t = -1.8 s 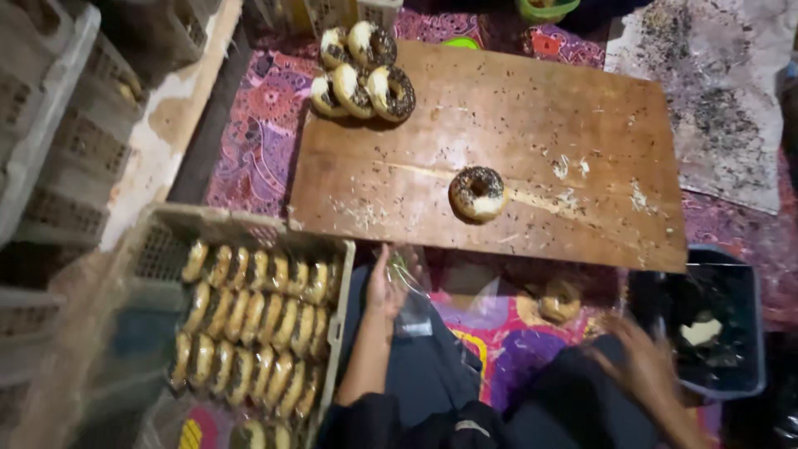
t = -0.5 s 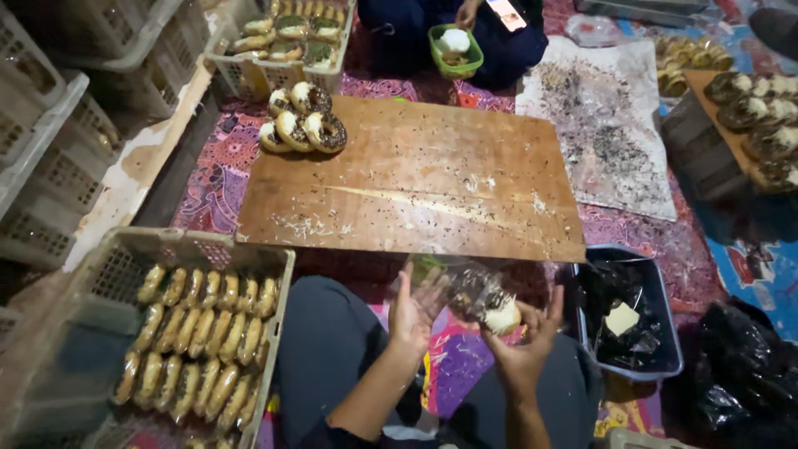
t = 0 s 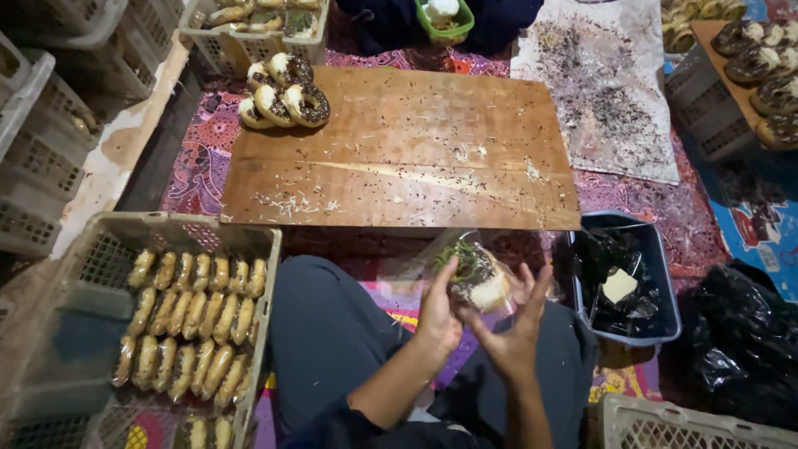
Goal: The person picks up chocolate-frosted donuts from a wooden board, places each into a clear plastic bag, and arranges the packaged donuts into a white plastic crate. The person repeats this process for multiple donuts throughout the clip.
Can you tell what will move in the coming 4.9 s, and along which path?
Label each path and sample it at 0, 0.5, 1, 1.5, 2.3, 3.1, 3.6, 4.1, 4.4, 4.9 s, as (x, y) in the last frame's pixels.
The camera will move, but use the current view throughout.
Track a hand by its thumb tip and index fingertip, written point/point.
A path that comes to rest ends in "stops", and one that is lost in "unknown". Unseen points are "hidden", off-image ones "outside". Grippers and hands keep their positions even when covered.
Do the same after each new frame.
chocolate-frosted donut: (479, 279) (449, 296) (434, 353) (424, 382) (327, 287) (445, 284) (500, 284) stops
clear plastic bag: (464, 268) (447, 298) (434, 342) (424, 379) (329, 286) (443, 284) (497, 284) stops
clear plastic bag: hidden hidden hidden hidden hidden hidden hidden (388, 280) (212, 292) (242, 291)
left hand: (451, 259)/(462, 255) (438, 282)/(432, 272) (421, 311)/(435, 309) (424, 365)/(433, 362) (307, 316)/(303, 318) (385, 326)/(381, 304) (400, 284)/(399, 255) (358, 276)/(364, 266) (194, 285)/(209, 267) (216, 283)/(236, 265)
right hand: (467, 319)/(552, 270) (470, 309)/(474, 283) (477, 316)/(471, 313) (504, 314)/(506, 289) (358, 294)/(354, 290) (449, 282)/(463, 268) (397, 268)/(400, 257) (391, 320)/(379, 282) (295, 150)/(331, 116) (388, 196)/(408, 148)

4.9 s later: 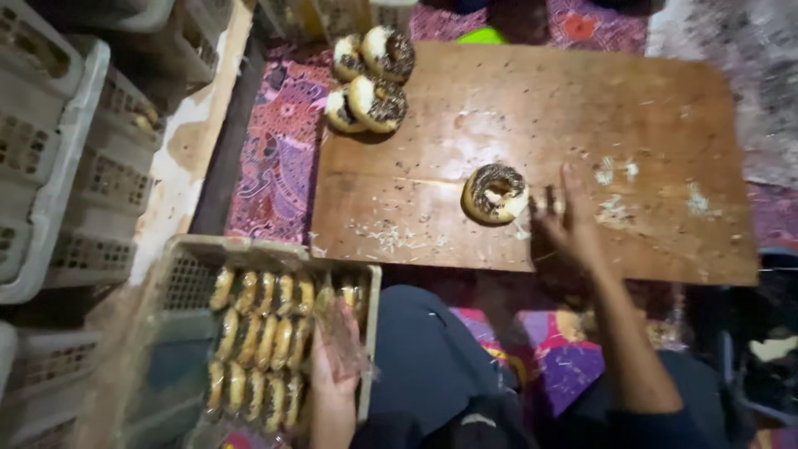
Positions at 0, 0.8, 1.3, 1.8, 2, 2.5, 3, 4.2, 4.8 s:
chocolate-frosted donut: (495, 195) (575, 348) (584, 341) (600, 434) outside outside (477, 366) (627, 331) (627, 331)
clear plastic bag: (342, 331) (530, 337) (590, 357) (614, 440) outside outside (484, 374) (627, 334) (627, 334)
left hand: (313, 320)/(333, 299) (514, 324)/(494, 288) (575, 334)/(572, 322) (575, 389)/(578, 372) (600, 422)/(598, 418) outside (454, 390)/(449, 382) (489, 335)/(484, 286) (488, 337)/(472, 292)
right hand: (515, 222)/(553, 162) (562, 376)/(676, 322) (593, 393)/(702, 363) (640, 398)/(633, 386) outside/(642, 424) outside/(587, 436) (518, 379)/(505, 371) (497, 310)/(500, 297) (477, 314)/(483, 311)

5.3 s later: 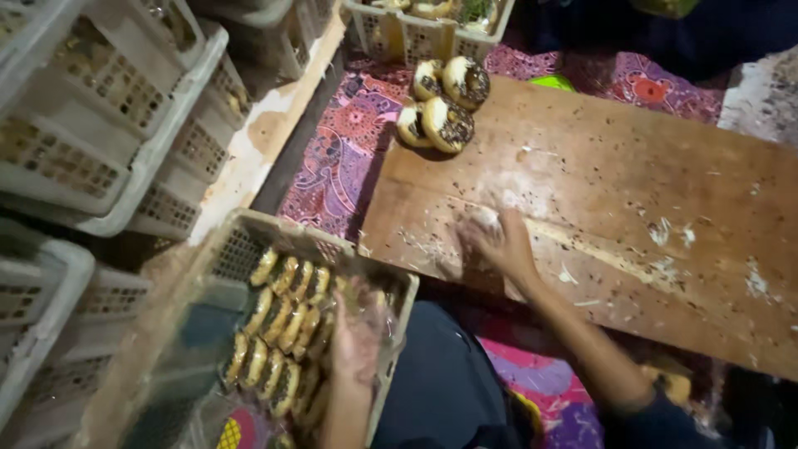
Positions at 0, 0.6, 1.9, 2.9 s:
chocolate-frosted donut: (448, 123) (448, 123) outside outside
clear plastic bag: (367, 318) (371, 289) outside outside
left hand: (343, 297)/(364, 286) (341, 267)/(366, 254) outside/(574, 429) (527, 446)/(535, 428)
right hand: (468, 241)/(495, 204) (501, 227)/(551, 166) outside (584, 437)/(558, 420)

